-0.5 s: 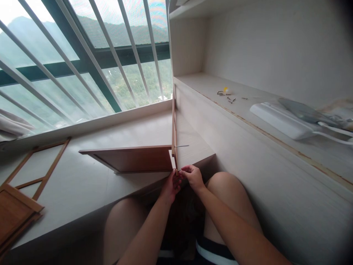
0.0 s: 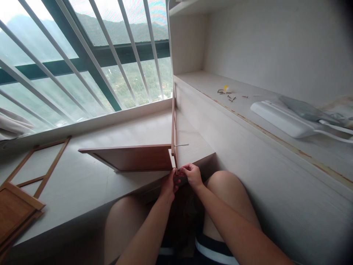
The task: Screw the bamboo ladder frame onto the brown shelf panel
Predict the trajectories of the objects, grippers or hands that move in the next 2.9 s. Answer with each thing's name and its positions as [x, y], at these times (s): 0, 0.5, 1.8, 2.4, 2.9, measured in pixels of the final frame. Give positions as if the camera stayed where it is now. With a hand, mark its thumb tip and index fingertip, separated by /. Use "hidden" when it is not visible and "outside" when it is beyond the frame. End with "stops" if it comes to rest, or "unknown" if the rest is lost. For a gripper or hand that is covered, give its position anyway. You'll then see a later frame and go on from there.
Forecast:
left hand: [175, 169]/[178, 172] [176, 169]/[178, 172] [175, 175]/[177, 178] stops
right hand: [182, 164]/[181, 168] [180, 168]/[180, 169] [179, 171]/[179, 178] [179, 173]/[180, 178] [182, 170]/[180, 179]

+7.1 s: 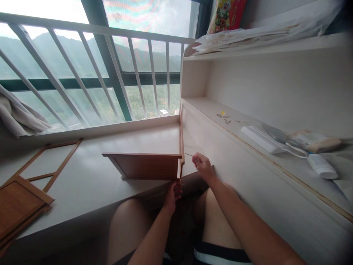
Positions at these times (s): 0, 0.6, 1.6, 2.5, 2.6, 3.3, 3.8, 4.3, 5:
silver hex key: [189, 155] [189, 157] [189, 157] [189, 157] [189, 156] [189, 155] [188, 180] [184, 181] [184, 182]
right hand: [194, 156]/[194, 163] [193, 158]/[192, 160] [194, 158]/[193, 159] [192, 156]/[192, 159] [192, 157]/[192, 158] [194, 155]/[195, 157] [192, 181]/[193, 183] [187, 182]/[187, 185] [187, 183]/[188, 186]

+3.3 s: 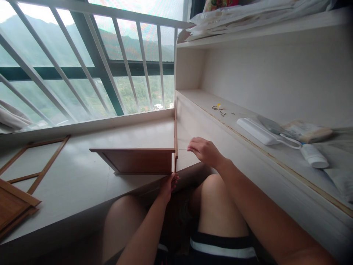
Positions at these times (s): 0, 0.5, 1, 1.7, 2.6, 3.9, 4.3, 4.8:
silver hex key: [184, 149] [183, 175] [179, 176] stops
right hand: [189, 149]/[190, 152] [187, 175]/[188, 177] [182, 177]/[183, 179] [182, 177]/[183, 180] [179, 176]/[179, 176] [182, 175]/[183, 177] [182, 177]/[182, 176] [182, 178]/[181, 175]

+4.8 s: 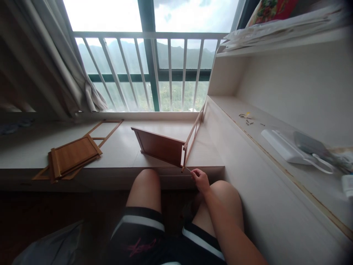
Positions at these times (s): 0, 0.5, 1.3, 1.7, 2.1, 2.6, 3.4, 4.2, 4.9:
bamboo ladder frame: [194, 132] [194, 132] [194, 132] [193, 148] [192, 151] [191, 152] [190, 153] [192, 142] [190, 155]

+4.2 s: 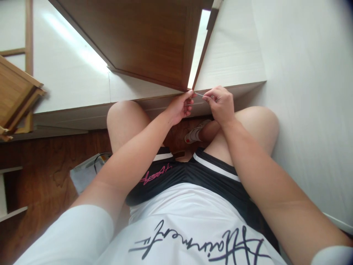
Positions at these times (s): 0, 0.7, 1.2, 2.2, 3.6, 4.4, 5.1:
bamboo ladder frame: [208, 35] [199, 70] [197, 76] [198, 75] [199, 70] [206, 45] outside

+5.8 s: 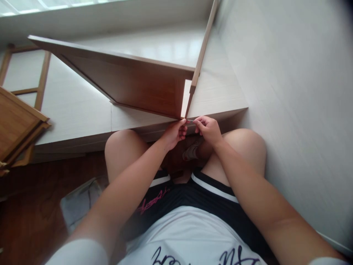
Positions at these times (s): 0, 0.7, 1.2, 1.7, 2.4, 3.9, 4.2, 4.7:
bamboo ladder frame: [201, 59] [191, 97] [194, 70] [197, 61] [196, 65] [188, 96] [188, 94] [189, 83]
left hand: [187, 120]/[190, 123] [187, 118]/[190, 124] [187, 119]/[190, 123] [184, 124]/[187, 129] [182, 120]/[188, 125] stops
right hand: [194, 121]/[194, 125] [193, 119]/[195, 122] [194, 122]/[195, 125] [191, 126]/[194, 131] [191, 125]/[192, 130] [190, 129]/[198, 131] [190, 128]/[199, 133] [192, 127]/[195, 130]

